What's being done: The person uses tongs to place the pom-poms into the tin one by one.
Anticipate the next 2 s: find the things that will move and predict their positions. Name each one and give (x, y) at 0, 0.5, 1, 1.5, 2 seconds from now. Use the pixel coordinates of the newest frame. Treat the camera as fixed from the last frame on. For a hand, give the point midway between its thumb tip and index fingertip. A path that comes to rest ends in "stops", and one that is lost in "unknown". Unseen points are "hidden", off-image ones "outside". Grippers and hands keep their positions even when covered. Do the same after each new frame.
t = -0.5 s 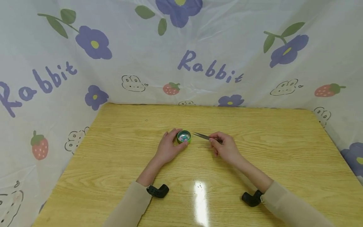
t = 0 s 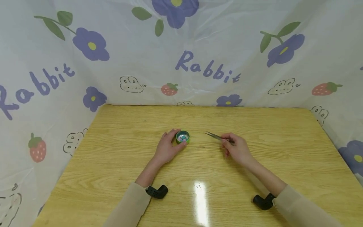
metal tweezers: (219, 138) (228, 135) stops
right hand: (215, 139) (225, 137) stops

